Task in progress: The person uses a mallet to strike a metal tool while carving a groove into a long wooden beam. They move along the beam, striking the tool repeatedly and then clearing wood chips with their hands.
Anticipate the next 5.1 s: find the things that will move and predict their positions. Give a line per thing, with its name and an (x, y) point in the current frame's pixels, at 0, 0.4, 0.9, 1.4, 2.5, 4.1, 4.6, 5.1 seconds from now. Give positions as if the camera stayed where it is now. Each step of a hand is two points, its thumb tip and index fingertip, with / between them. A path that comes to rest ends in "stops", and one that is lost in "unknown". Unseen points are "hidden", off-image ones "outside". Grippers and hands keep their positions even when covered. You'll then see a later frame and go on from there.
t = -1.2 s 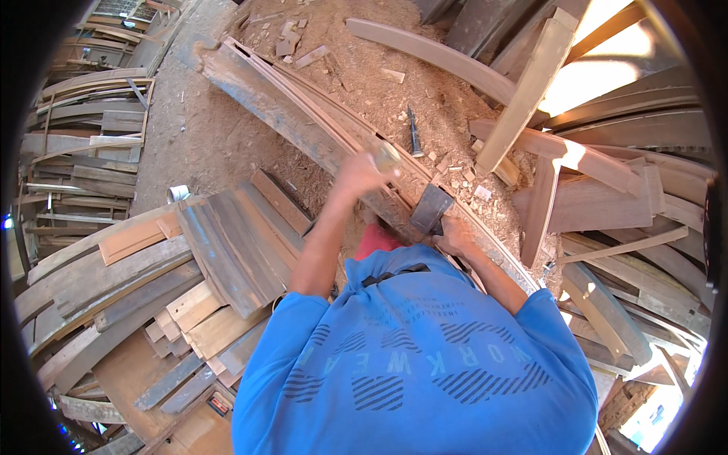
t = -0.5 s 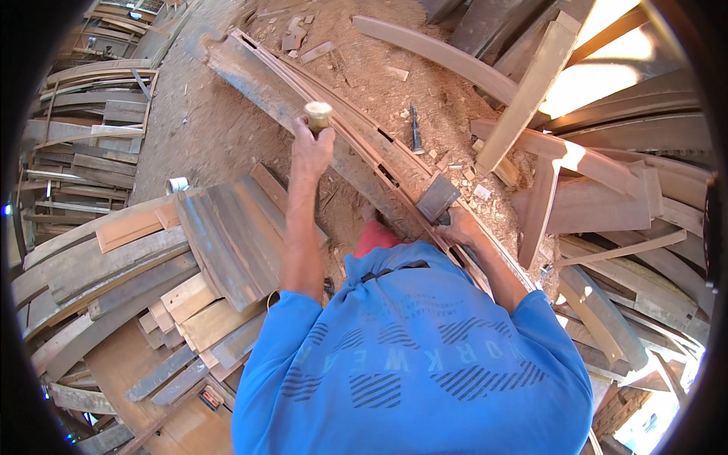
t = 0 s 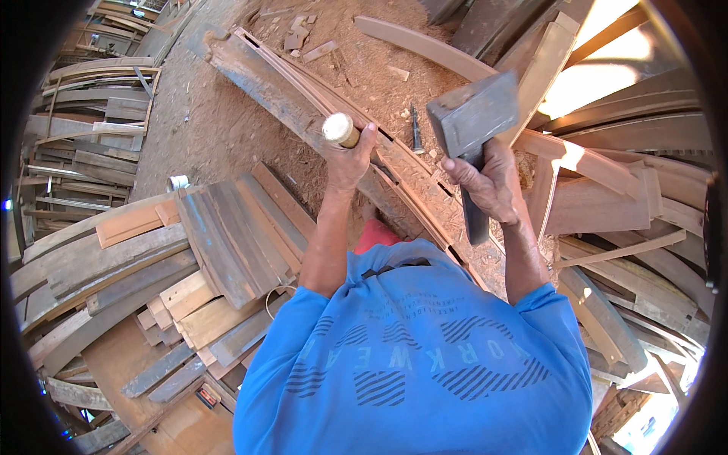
dark wooden mallet: (473, 127) (438, 135) (490, 154) (495, 191) (461, 146) (406, 264) (394, 241) (391, 251)
wooden-handled chisel: (344, 136) (385, 171) (435, 228) (374, 146) (448, 139) stops
long grooved wooden beam: (398, 184) (398, 184) (398, 184) (398, 184) (398, 177) (380, 214) (387, 222) (389, 216)
left hand: (372, 128)/(361, 127) (409, 172)/(406, 150) (448, 249)/(455, 240) (411, 130)/(402, 128) (392, 192)/(403, 174) (386, 191)/(374, 219) (386, 193)/(374, 220) (366, 179)/(359, 208)
right hand: (444, 163)/(454, 152) (433, 171)/(438, 151) (457, 190)/(463, 167) (477, 201)/(479, 205) (441, 168)/(455, 170) (372, 263)/(388, 274) (365, 252)/(379, 265) (361, 245)/(375, 252)

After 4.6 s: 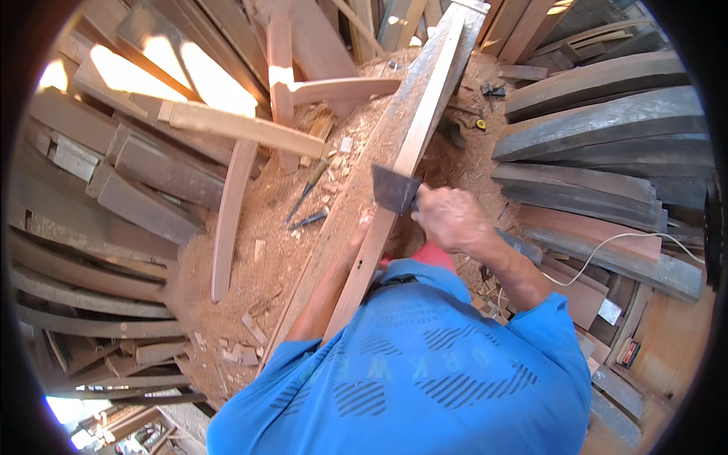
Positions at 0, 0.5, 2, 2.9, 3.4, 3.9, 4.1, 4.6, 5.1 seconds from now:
dark wooden mallet: (398, 191) (413, 195) (336, 158) (327, 189) (331, 185) (332, 185) (326, 184) stops
long grooved wooden beam: (389, 210) (383, 209) (347, 242) (353, 255) (352, 254) (355, 251) (354, 248) (355, 236) (356, 240)
left hand: (363, 220)/(395, 227) (355, 243)/(388, 245) (342, 269)/(334, 261) (351, 270)/(345, 260) (351, 273)/(342, 260) (353, 273)/(343, 261) (353, 274)/(346, 264) (345, 265)/(343, 263) (353, 269)/(345, 261)
right hand: (419, 214)/(427, 198) (416, 225)/(420, 210) (352, 182)/(355, 166) (350, 162)/(348, 159) (350, 168)/(355, 169) (350, 162)/(355, 162) (342, 166)/(345, 164) (370, 216)/(363, 216) (368, 221)/(353, 210)

